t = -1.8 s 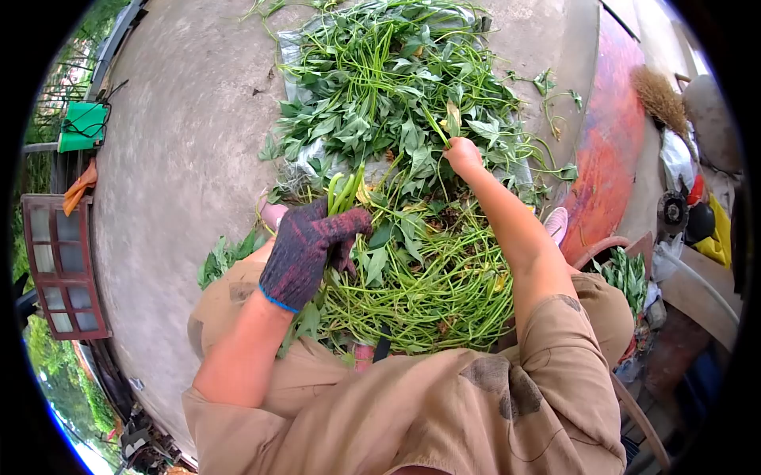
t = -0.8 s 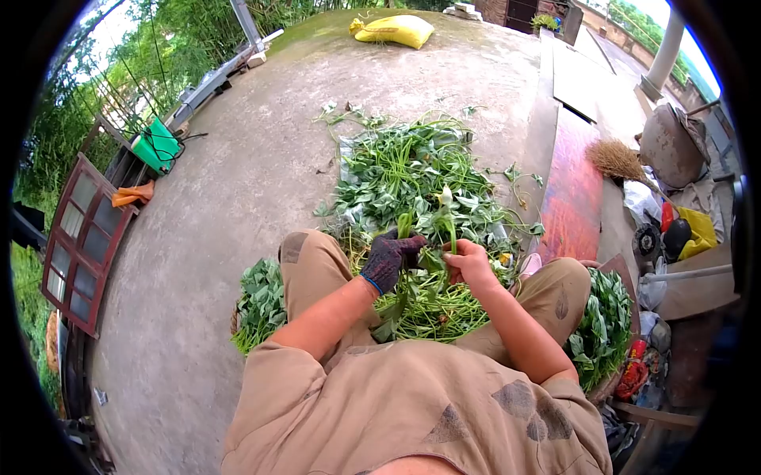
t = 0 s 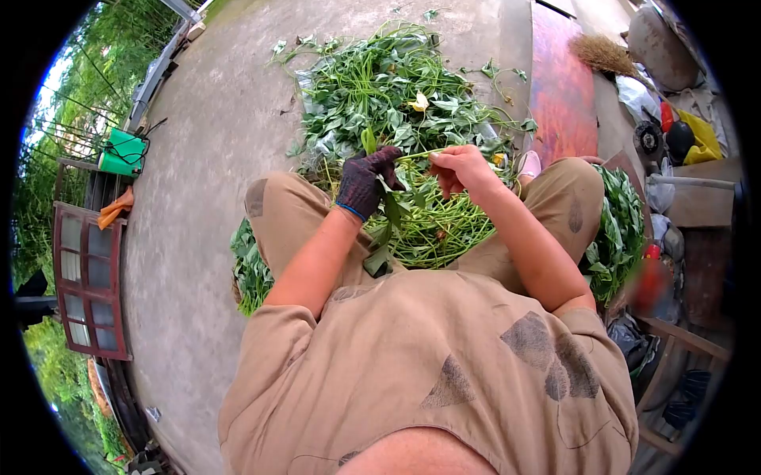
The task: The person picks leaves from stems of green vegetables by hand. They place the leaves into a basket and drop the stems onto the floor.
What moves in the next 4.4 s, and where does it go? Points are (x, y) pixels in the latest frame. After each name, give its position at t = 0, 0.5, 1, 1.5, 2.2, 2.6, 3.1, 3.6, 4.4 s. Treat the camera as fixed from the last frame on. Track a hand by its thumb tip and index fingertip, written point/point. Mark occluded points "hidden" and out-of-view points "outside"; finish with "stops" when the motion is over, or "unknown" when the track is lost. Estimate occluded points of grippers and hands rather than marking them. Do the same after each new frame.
bunch of green leafy stalks: (383, 184) (370, 176) (381, 185) (372, 181) (405, 193) (397, 199) (376, 194) (382, 199) (382, 172)
short leafy vine: (423, 156) (422, 159) (420, 172) (424, 171) (422, 162) (418, 162) (432, 152) (423, 188) hidden
left hand: (391, 151)/(397, 153) (360, 135)/(372, 132) (400, 156)/(401, 160) (384, 151)/(387, 155) (420, 166)/(421, 170) (412, 172)/(414, 176) (389, 162)/(393, 167) (398, 170)/(400, 175) (380, 145)/(383, 147)
right hand: (432, 155)/(437, 172) (430, 171)/(427, 168) (425, 176)/(417, 176) (430, 173)/(424, 175) (423, 167)/(426, 169) (424, 179)/(424, 178) (428, 166)/(430, 170) (421, 180)/(417, 178) (377, 177)/(372, 172)

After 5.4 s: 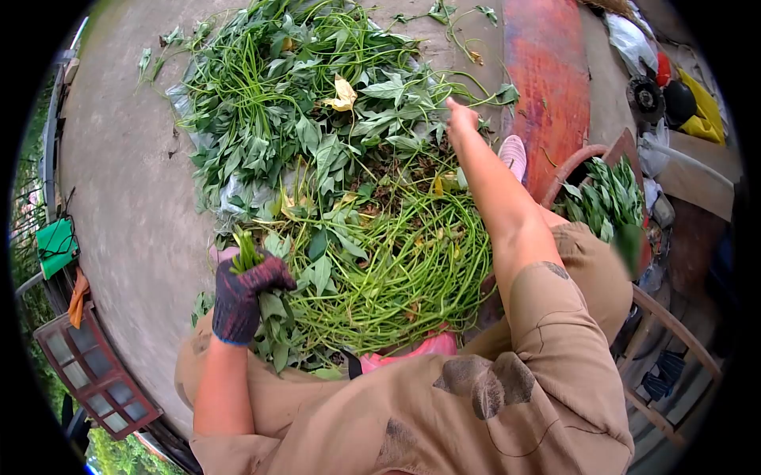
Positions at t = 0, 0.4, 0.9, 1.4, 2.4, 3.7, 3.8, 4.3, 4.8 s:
bunch of green leafy stalks: (264, 297) (264, 276) (250, 334) (231, 381) (271, 385) (331, 342) (331, 337) (304, 374) (331, 435)
tangle of leafy vines: (414, 104) (404, 94) (464, 86) hidden (434, 314) (431, 366) stops
long leafy vine: hidden hidden hidden hidden hidden (491, 344) (551, 387) outside (362, 437)
left hand: (272, 261)/(280, 273) (280, 252)/(278, 252) (250, 306)/(262, 309) (180, 372)/(194, 361) (251, 369)/(260, 359) (362, 336)/(352, 327) (358, 331)/(350, 322) (329, 364)/(324, 351) (334, 445)/(339, 425)
right hand: (447, 101)/(454, 109) (431, 66)/(429, 68) outside unknown

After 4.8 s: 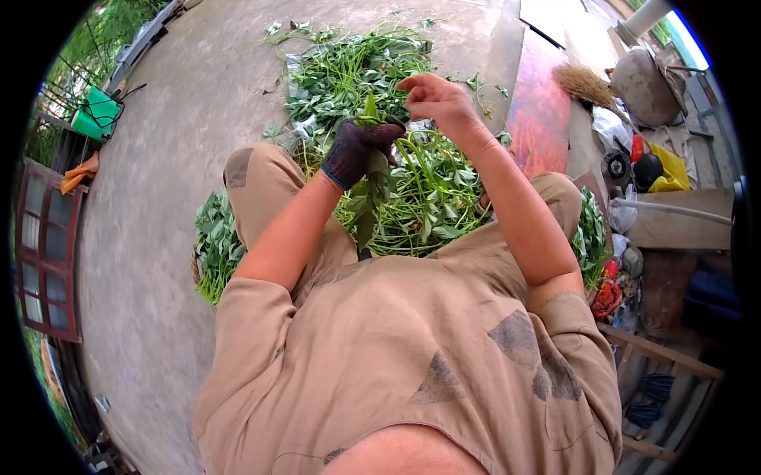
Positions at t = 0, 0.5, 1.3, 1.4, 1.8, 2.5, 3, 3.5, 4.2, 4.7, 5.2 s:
bunch of green leafy stalks: (375, 160) (349, 139) (380, 136) (385, 142) (370, 131) (385, 131) (368, 132) (402, 163) (408, 163) (420, 179) (402, 166)
long leafy vine: (410, 140) (399, 109) (414, 125) (414, 123) (424, 123) (418, 124) (426, 128) (432, 139) (439, 122) (443, 119) (446, 147)
left hand: (391, 132)/(397, 131) (355, 104)/(372, 103) (404, 107)/(402, 110) (409, 112)/(407, 114) (398, 112)/(388, 112) (396, 110)/(399, 117) (388, 108)/(388, 114) (425, 142)/(424, 148) (422, 133)/(424, 143) (447, 172)/(446, 165) (418, 141)/(420, 145)
right hand: (411, 110)/(400, 88) (441, 122)/(435, 115) (425, 142)/(434, 141) (422, 141)/(433, 142) (434, 135)/(445, 136) (431, 141)/(433, 152) (438, 141)/(441, 151) (433, 144)/(436, 147) (439, 127)/(435, 124) (443, 115)/(440, 114) (449, 164)/(454, 155)

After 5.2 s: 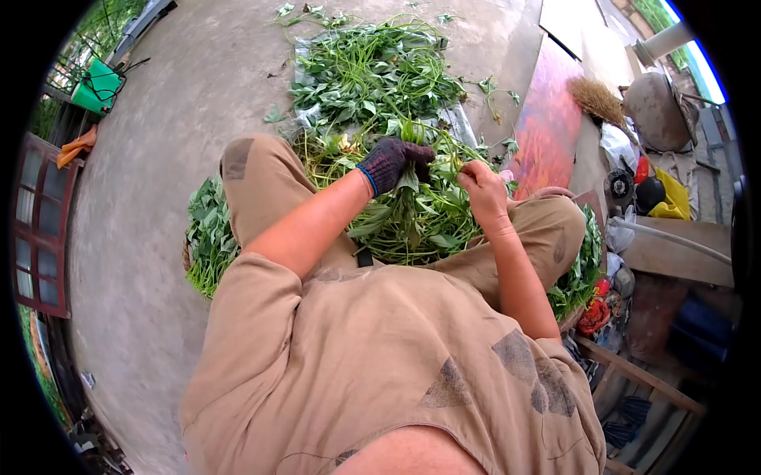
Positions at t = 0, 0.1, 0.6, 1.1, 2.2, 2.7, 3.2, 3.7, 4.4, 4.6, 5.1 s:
bunch of green leafy stalks: (408, 176) (405, 168) (377, 142) (383, 150) (371, 156) (407, 170) (405, 176) (411, 183) (416, 183) (410, 178) (407, 174)
long leafy vine: (455, 160) (452, 160) (456, 116) (472, 122) (475, 138) (439, 150) (438, 152) (440, 148) (444, 156) stops
left hand: (428, 151)/(430, 155) (424, 144)/(428, 145) (406, 102)/(403, 108) (391, 116)/(397, 117) (384, 118)/(383, 123) (415, 141)/(429, 147) (423, 149)/(429, 152) (429, 152)/(431, 162) (435, 159)/(438, 164) (427, 153)/(430, 164) (419, 148)/(426, 155)
right hand: (457, 177)/(463, 168) (452, 183)/(457, 175) (472, 124)/(487, 129) (481, 133)/(480, 136) (481, 149)/(482, 153) (444, 158)/(448, 160) (443, 159)/(449, 159) (447, 158)/(452, 157) (447, 163)/(446, 157) (446, 168)/(445, 159) (446, 169)/(443, 172)

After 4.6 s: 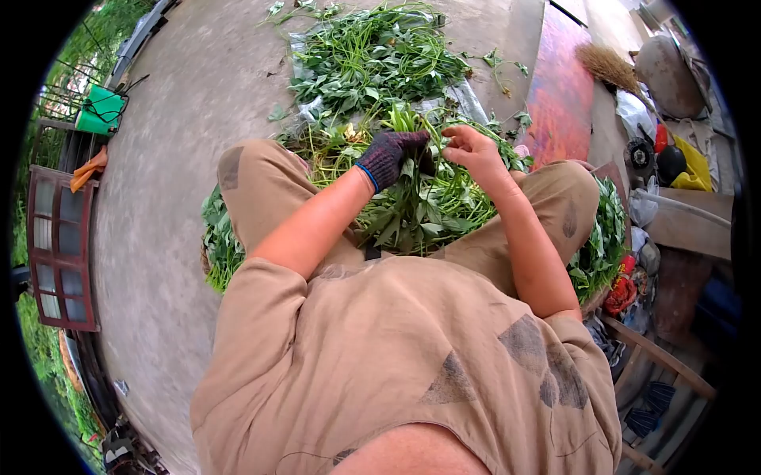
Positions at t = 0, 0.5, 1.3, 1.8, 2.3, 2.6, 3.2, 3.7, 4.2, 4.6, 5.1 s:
bunch of green leafy stalks: (409, 164) (405, 160) (401, 161) (354, 157) (407, 164) (404, 172) (379, 163) (404, 165) (403, 173) (380, 157) (400, 184)
long leafy vine: (438, 137) (442, 138) (440, 140) (476, 140) (430, 153) (429, 157) (455, 145) (439, 146) (449, 138) (466, 132) (438, 154)
left hand: (424, 136)/(430, 147) (414, 132)/(422, 139) (409, 128)/(421, 137) (367, 108)/(367, 115) (417, 133)/(419, 147) (424, 157)/(428, 156) (391, 132)/(396, 138) (420, 140)/(423, 148) (425, 149)/(430, 154) (392, 120)/(397, 120) (428, 167)/(424, 166)
right hand: (446, 150)/(445, 140) (445, 151)/(443, 154) (443, 150)/(440, 138) (479, 136)/(473, 135) (431, 160)/(429, 159) (429, 170)/(431, 161) (457, 149)/(462, 148) (439, 152)/(442, 142) (453, 152)/(451, 133) (471, 140)/(467, 128) (448, 161)/(450, 156)

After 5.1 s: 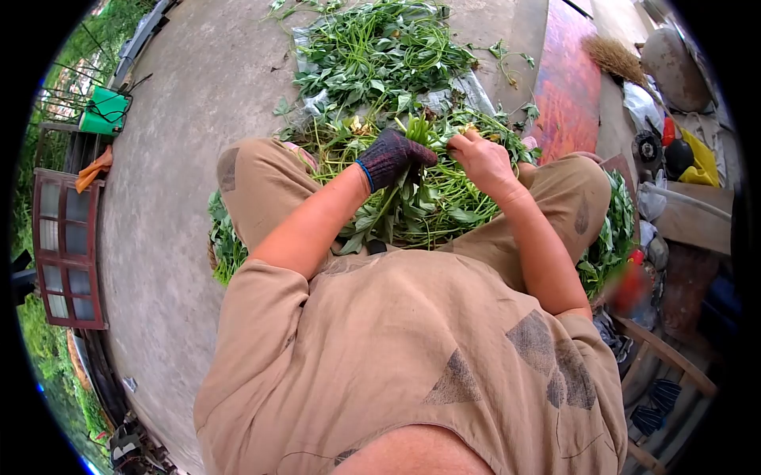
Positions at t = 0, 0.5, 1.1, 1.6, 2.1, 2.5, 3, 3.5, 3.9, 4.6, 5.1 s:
bunch of green leafy stalks: (407, 176) (347, 102) (253, 118) (271, 124) (285, 126) (285, 132) (291, 136) (354, 183) (364, 186) (356, 196) (348, 159)
long leafy vine: (445, 145) (509, 104) hidden hidden hidden hidden hidden hidden hidden hidden hidden
long branching leafy vine: hidden hidden hidden hidden hidden hidden (377, 149) (411, 134) (498, 92) (489, 105) (523, 42)
left hand: (435, 158)/(431, 157) (328, 72)/(335, 70) (225, 86)/(226, 87) (258, 92)/(255, 86) (266, 94)/(275, 87) (268, 96)/(270, 93) (292, 100)/(294, 100) (367, 192)/(367, 184) (370, 198)/(369, 192) (356, 212)/(359, 208) (370, 161)/(366, 159)
right hand: (455, 152)/(457, 147) (547, 86)/(540, 88) (399, 205)/(390, 196) (467, 235)/(462, 233) (380, 219)/(391, 218) (419, 238)/(420, 237) (380, 162)/(375, 159) (416, 152)/(413, 148) (514, 113)/(510, 110) (501, 119)/(504, 119) (540, 57)/(549, 54)

